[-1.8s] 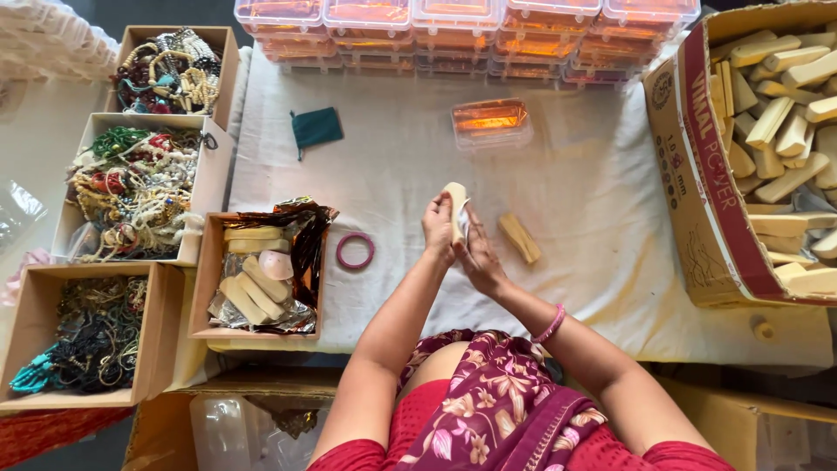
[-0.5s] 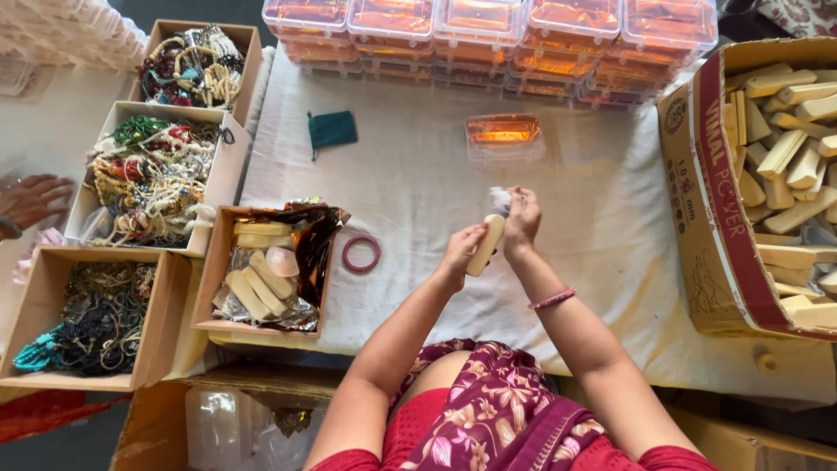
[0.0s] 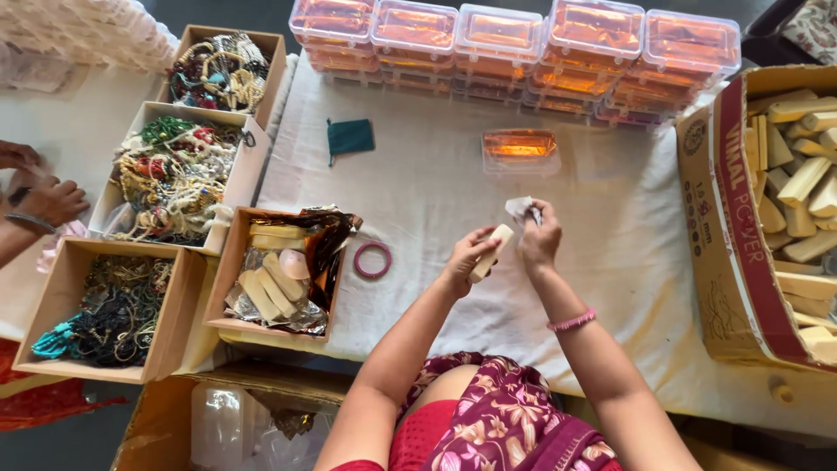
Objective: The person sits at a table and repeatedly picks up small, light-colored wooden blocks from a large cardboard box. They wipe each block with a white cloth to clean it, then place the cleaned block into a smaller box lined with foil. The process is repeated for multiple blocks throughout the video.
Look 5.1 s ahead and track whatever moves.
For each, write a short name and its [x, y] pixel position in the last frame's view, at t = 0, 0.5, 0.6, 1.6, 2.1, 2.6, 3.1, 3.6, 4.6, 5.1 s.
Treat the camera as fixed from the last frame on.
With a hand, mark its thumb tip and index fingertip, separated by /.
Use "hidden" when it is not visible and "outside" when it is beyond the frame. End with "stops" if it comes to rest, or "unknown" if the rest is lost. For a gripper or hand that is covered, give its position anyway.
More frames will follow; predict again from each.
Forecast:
light wooden block: [543, 271] [543, 271] [543, 271] [543, 271] [531, 256] hidden hidden hidden [493, 238] [493, 246]
white cloth: [522, 209] [520, 218] [512, 232] [494, 254] hidden hidden hidden hidden hidden [489, 299]
left hand: [496, 238]/[497, 230] [493, 233]/[498, 231] [485, 228]/[490, 222] [474, 234]/[481, 228] [485, 256]/[477, 240] [489, 241]/[495, 231] [484, 237]/[501, 232] [488, 238]/[502, 233] [484, 238]/[495, 231] [485, 239]/[481, 224]
right hand: [522, 212]/[520, 206] [518, 208]/[512, 204] [509, 222]/[505, 213] [505, 234]/[503, 212] [520, 262]/[542, 248] [480, 259]/[482, 233] [473, 251]/[472, 230] [472, 253]/[474, 229] [474, 256]/[478, 233] [489, 273]/[487, 267]

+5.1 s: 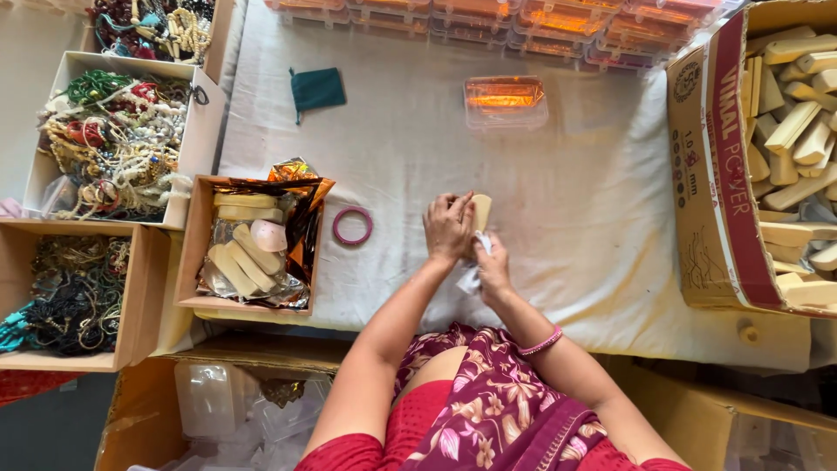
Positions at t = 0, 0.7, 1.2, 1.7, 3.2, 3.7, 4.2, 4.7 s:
light wooden block: hidden [467, 201] hidden hidden [493, 251] [499, 259] [506, 267] [486, 267]
light wooden block: [479, 213] [524, 230] stops
white cloth: [475, 266] hidden hidden [479, 215] hidden [532, 221] [520, 243] [506, 238]
left hand: [470, 205]/[466, 189] [466, 198]/[470, 202] [476, 200]/[491, 203] [474, 204]/[493, 200] [497, 217]/[511, 227] [505, 234]/[520, 237] [498, 227]/[513, 232] [492, 235]/[501, 248]
right hand: [474, 239]/[472, 232] [478, 225]/[474, 201] [492, 182]/[495, 159] [472, 195]/[480, 173] [508, 219]/[508, 209] [518, 232]/[521, 208] [519, 230]/[518, 215] [499, 221]/[497, 214]

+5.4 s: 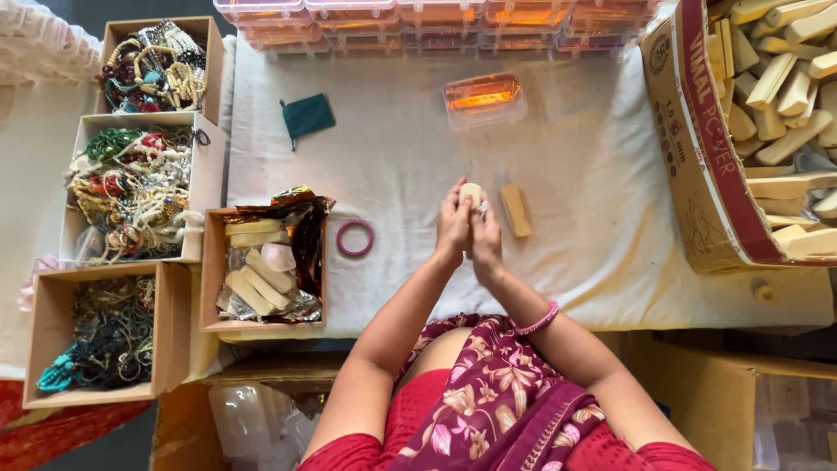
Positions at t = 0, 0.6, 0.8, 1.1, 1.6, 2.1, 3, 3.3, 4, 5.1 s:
light wooden block: [469, 204] [486, 228] [467, 220] [486, 228] [486, 228] [486, 228] hidden hidden [459, 220] [466, 216]
light wooden block: [515, 211] [509, 198] [506, 193] [492, 195] [491, 207] [471, 196] [485, 192] [464, 210] [454, 209] [463, 205]
white cloth: [483, 209] [488, 180] [510, 199] [506, 215] [498, 174] [493, 207] [454, 204] [463, 189] [481, 241] [514, 192]
left hand: [467, 195]/[466, 182] [480, 201]/[488, 196] [458, 199]/[461, 190] [485, 197]/[474, 184] [484, 192]/[495, 200] [462, 194]/[471, 184] [458, 205]/[478, 197] [459, 201]/[478, 197] [456, 233]/[423, 190] [467, 230]/[434, 185]
right hand: [476, 208]/[481, 191] [493, 182]/[491, 166] [506, 189]/[506, 179] [496, 215]/[504, 201] [504, 169]/[499, 157] [498, 183]/[490, 176] [450, 229]/[453, 193] [462, 210]/[472, 174] [471, 207]/[475, 184] [462, 220]/[470, 189]

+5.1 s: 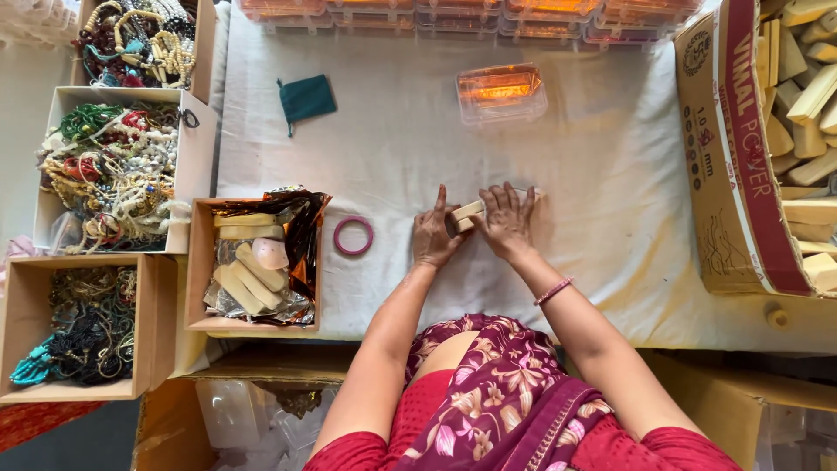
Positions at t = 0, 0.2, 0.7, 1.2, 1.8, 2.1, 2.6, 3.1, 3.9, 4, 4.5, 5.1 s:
light wooden block: [471, 221] hidden hidden hidden [473, 217] hidden hidden hidden [472, 235] [472, 236] [479, 224] [489, 208]
white cloth: [523, 198] [501, 200] [483, 205] [496, 198] [500, 196] [503, 195] [504, 194] [506, 215] [477, 205] [476, 208] [471, 221] [454, 204]
left hand: [470, 233]/[439, 185] [465, 225]/[432, 187] [453, 220]/[433, 184] [461, 231]/[434, 182] [469, 229]/[435, 182] [461, 229]/[438, 184] [460, 232]/[442, 185] [487, 209]/[482, 192] [464, 208]/[479, 212] [464, 210]/[480, 214] [458, 203]/[460, 197] [465, 240]/[429, 192]
right hand: [465, 222]/[476, 190] [446, 232]/[450, 203] [454, 221]/[454, 199] [470, 210]/[461, 197] [481, 195]/[489, 172] [466, 214]/[464, 197] [465, 214]/[468, 193] [524, 212]/[521, 197] [470, 212]/[473, 182] [473, 212]/[484, 183] [482, 235]/[472, 222] [444, 250]/[447, 208]

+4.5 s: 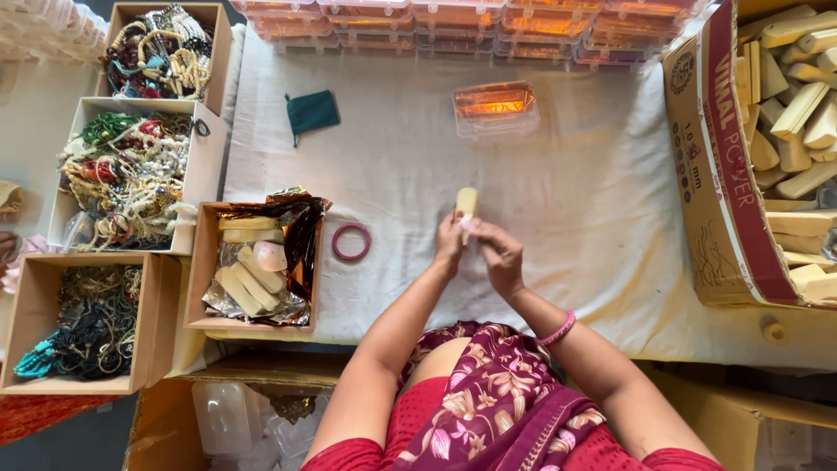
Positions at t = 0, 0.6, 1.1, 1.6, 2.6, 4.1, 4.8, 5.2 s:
light wooden block: [476, 231] [485, 214] [476, 222] [466, 231] [494, 209] hidden [464, 234] [474, 233]
light wooden block: [466, 209] [474, 202] [465, 210] [455, 219] [485, 203] [462, 202] [456, 227] [466, 225]
white cloth: [467, 226] [451, 211] [478, 209] [477, 212] [474, 220] [472, 205] [493, 205] [504, 210]
left hand: [456, 211]/[458, 205] [463, 247]/[428, 198] [459, 236]/[424, 199] [463, 241]/[429, 200] [470, 209]/[485, 207] [455, 208]/[465, 201] [470, 253]/[435, 198] [465, 252]/[450, 210]
right hand: [477, 240]/[468, 227] [441, 255]/[444, 214] [452, 257]/[453, 212] [463, 216]/[473, 198] [483, 234]/[483, 215] [458, 237]/[450, 209] [455, 248]/[472, 204] [500, 227]/[490, 208]

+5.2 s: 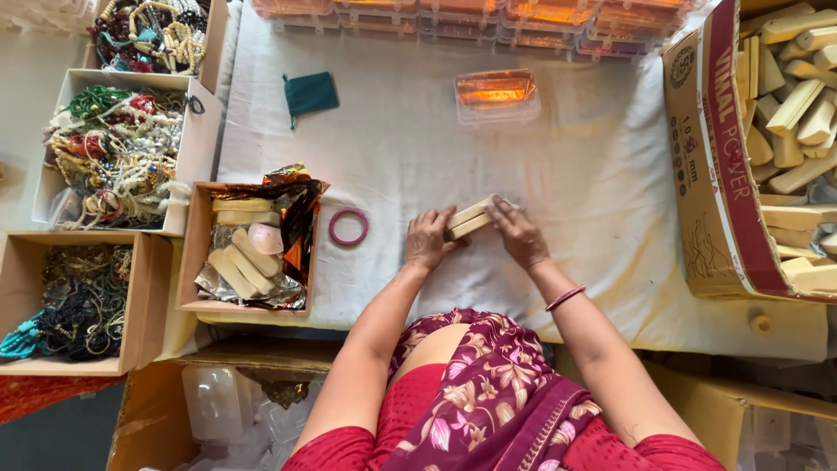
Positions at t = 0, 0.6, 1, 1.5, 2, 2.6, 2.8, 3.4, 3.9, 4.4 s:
light wooden block: [473, 225] [476, 207] [488, 220] [463, 221] [485, 227] [429, 231] stops
light wooden block: [468, 215] [524, 219] [524, 219] [524, 219] [524, 219] [461, 195] [468, 214] [483, 227] [470, 233] [471, 227]
white cloth: [502, 204] [486, 186] [506, 187] [484, 184] [507, 173] [481, 213] [488, 183] [499, 183] [500, 179] [491, 180]
left hand: [463, 244]/[450, 202] [469, 203]/[476, 203] [483, 210]/[489, 203] [456, 189]/[465, 188] [488, 201]/[498, 205] [457, 181]/[457, 168] [465, 185]/[481, 181] [488, 200]/[495, 198] [478, 199]/[487, 203] [467, 188]/[487, 187]
right hand: [498, 221]/[489, 201] [474, 216]/[480, 187] [496, 185]/[495, 185] [460, 217]/[468, 181] [498, 186]/[496, 166] [468, 221]/[471, 203] [472, 205]/[480, 169] [513, 167]/[502, 183] [488, 191]/[484, 182] [479, 193]/[482, 178]

